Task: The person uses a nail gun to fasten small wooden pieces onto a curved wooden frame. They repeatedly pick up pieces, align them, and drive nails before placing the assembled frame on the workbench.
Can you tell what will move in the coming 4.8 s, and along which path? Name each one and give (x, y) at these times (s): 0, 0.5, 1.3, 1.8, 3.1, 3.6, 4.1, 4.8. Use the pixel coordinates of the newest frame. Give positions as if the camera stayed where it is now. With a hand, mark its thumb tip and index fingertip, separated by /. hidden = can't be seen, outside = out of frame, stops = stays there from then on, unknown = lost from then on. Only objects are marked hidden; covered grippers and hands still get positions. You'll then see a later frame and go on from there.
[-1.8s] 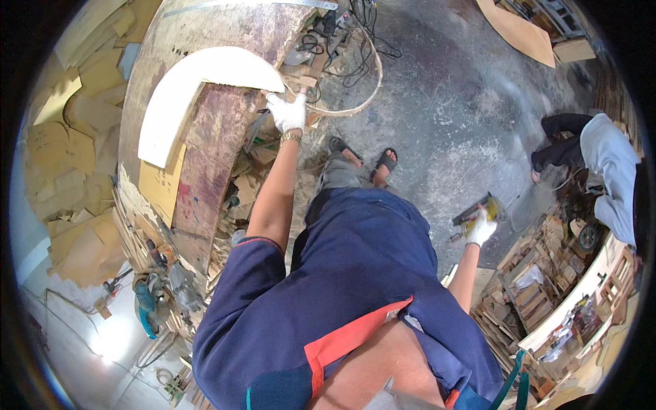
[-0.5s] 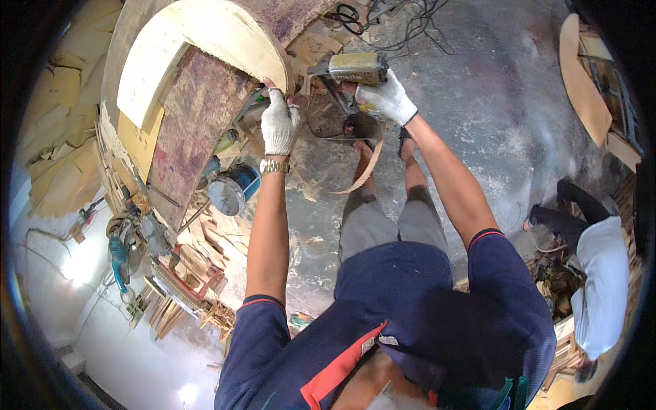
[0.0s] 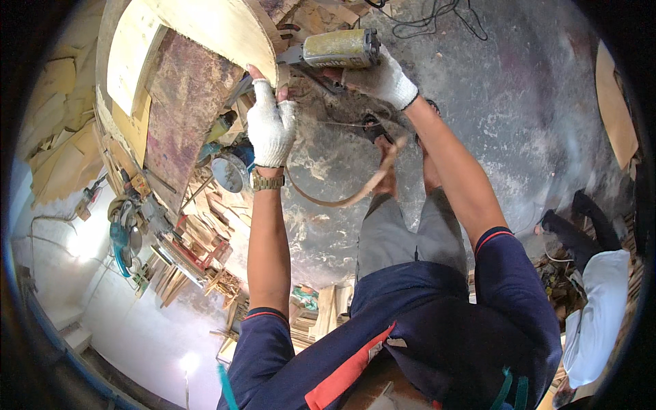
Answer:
yellow pneumatic nail gun: (336, 53) (338, 60) (333, 86) (333, 87) (328, 90) (504, 146) (576, 217) (565, 185)
pale curved wooden frame with covered edge: (184, 14) (190, 17) (186, 19) (184, 15) (186, 14) (141, 17) stops
thin flexible wooden strip: (346, 202) (344, 215) (338, 210) (335, 211) (334, 212) (374, 232) (417, 105) (373, 120)
left hand: (283, 94)/(243, 66) (284, 94)/(244, 65) (277, 101)/(244, 64) (276, 103)/(242, 65) (275, 104)/(238, 65) (299, 96)/(297, 101) (321, 13)/(323, 19) (338, 45)/(332, 49)
right hand: (335, 75)/(329, 49) (335, 76)/(329, 54) (324, 108)/(324, 75) (332, 101)/(329, 73) (324, 108)/(318, 74) (486, 160)/(506, 133) (566, 216)/(574, 206) (543, 188)/(564, 171)

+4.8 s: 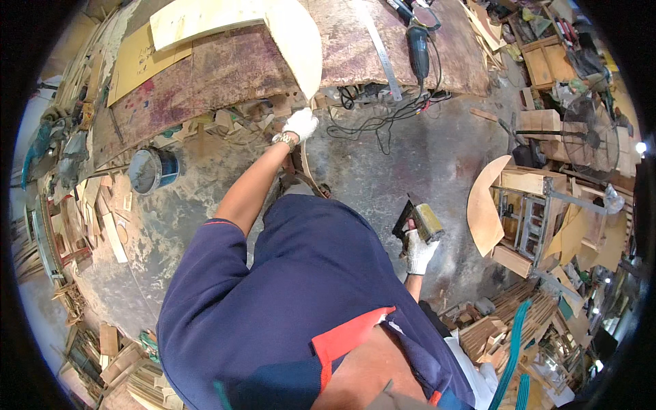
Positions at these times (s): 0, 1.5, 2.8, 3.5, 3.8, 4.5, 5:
yellow pneumatic nail gun: (421, 222) (351, 121) (311, 130) (311, 130) (311, 131) (359, 66) (346, 46)
pale curved wooden frame with covered edge: (277, 12) (277, 12) (307, 22) (321, 29) (331, 30) (332, 3) (332, 3)
thin flexible wooden strip: (306, 169) (298, 141) (263, 155) (262, 157) (264, 155) (284, 166) (308, 116)
left hand: (316, 117)/(308, 117) (287, 123)/(287, 115) (273, 111)/(284, 106) (270, 108)/(283, 105) (273, 112)/(285, 106) (299, 121)/(296, 119) (303, 119)/(300, 125)
right hand: (406, 222)/(421, 218) (343, 118)/(342, 110) (309, 122)/(303, 123) (310, 123)/(302, 123) (310, 123)/(305, 121) (350, 72)/(364, 66) (323, 103)/(332, 91)

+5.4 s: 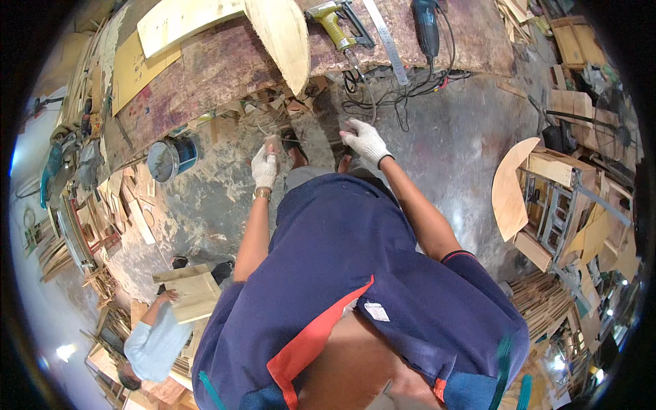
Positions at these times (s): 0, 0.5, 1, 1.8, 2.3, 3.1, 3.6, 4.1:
pale curved wooden frame with covered edge: (261, 10) (195, 13) (184, 18) (243, 9) outside outside stops
thin flexible wooden strip: (272, 147) (234, 180) (210, 130) (163, 66) (147, 90) (172, 79) (185, 69) (185, 69)
left hand: (270, 146)/(268, 146) (210, 155)/(214, 160) (209, 127)/(208, 133) (213, 111)/(212, 111) (224, 142)/(219, 132) (245, 42)/(238, 29) (447, 131)/(458, 110) (497, 179)/(508, 170)
right hand: (341, 135)/(347, 122) (292, 88)/(294, 98) (291, 72)/(275, 86) (317, 105)/(302, 101) outside (376, 225)/(374, 228) (357, 227)/(355, 228) (408, 229)/(403, 228)

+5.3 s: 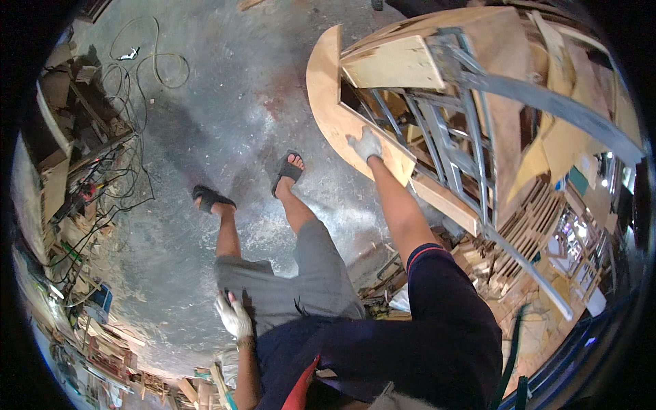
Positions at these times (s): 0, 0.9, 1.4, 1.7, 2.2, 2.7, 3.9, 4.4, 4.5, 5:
thin flexible wooden strip: (50, 315) (50, 315) (50, 315) (50, 315) (50, 315) (50, 315) hidden (48, 292) (46, 294) hidden
curved wooden frame with open edge: (338, 125) (354, 176) (178, 348) (114, 363) (89, 374) hidden (54, 340) hidden hidden hidden
left hand: (230, 294)/(219, 291) (234, 304)/(225, 300) (180, 306)/(141, 303) (143, 346)/(136, 354) outside unknown
right hand: (344, 138)/(363, 129) (359, 150)/(338, 155) (168, 332)/(166, 318) (73, 357)/(74, 346) (63, 332)/(72, 328) (59, 292)/(35, 273) (56, 290)/(45, 280) (47, 270)/(42, 264) (44, 268)/(41, 264) unknown

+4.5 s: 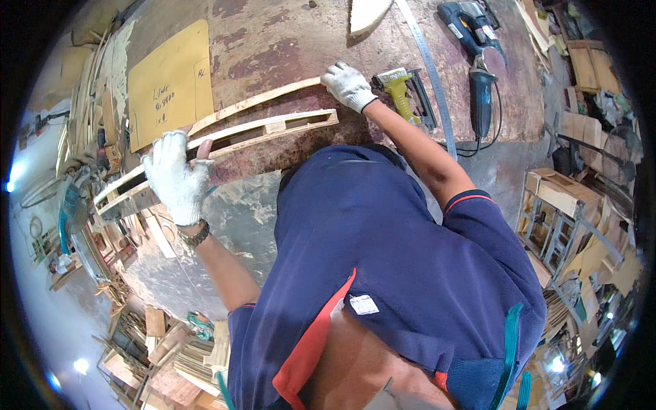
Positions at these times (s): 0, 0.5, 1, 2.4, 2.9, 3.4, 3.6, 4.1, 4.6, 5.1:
thin flexible wooden strip: (251, 101) (239, 99) (229, 153) (220, 149) (209, 151) (200, 138) (187, 129) (182, 122) (182, 125) (169, 130)
curved wooden frame with open edge: (228, 141) (215, 147) (243, 136) (244, 149) (221, 157) (208, 155) (195, 148) (195, 137) stops
left hand: (209, 141)/(186, 138) (205, 135)/(136, 122) (191, 162)/(189, 129) (181, 172)/(172, 143) (202, 164)/(181, 134) (145, 169)/(128, 162) (126, 175)/(111, 172) (119, 175)/(111, 180) (120, 179)/(109, 186) (124, 177)/(111, 180)
right hand: (324, 86)/(327, 79) (327, 101)/(321, 120) (343, 135)/(343, 138) (331, 126)/(328, 121) (333, 122)/(329, 112) (345, 117)/(345, 111) (353, 112)/(353, 111) (363, 110)/(359, 105) (364, 110)/(360, 107) (372, 106)/(369, 100)

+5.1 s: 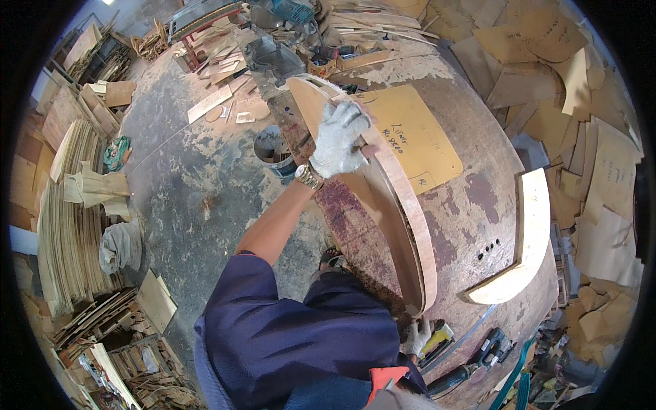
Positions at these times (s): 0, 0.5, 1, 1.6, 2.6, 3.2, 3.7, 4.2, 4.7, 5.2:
thin flexible wooden strip: (402, 184) (469, 164) (424, 145) (389, 156) (365, 162) (368, 178) (421, 182) (443, 176) (387, 189) (379, 177)
curved wooden frame with open edge: (381, 198) (377, 202) (354, 176) (368, 172) (350, 170) (360, 186) (373, 194) (368, 186) (365, 186) (346, 185)
left hand: (379, 149)/(372, 122) (326, 96)/(331, 76) (288, 71)/(290, 59) (309, 96)/(321, 80) (299, 97)/(305, 91) (288, 84)/(293, 82) (293, 69)/(300, 68) (293, 65)/(300, 63) (290, 68)/(296, 65) (288, 70)/(297, 70)
right hand: (415, 321)/(417, 316) (435, 317)/(443, 311) (411, 283)/(426, 274) (454, 352)/(462, 327) (459, 339)/(472, 332) (448, 314)/(461, 308) (489, 282)/(502, 273) (504, 267)/(522, 261) (427, 283)/(441, 278) (419, 284)/(436, 276)

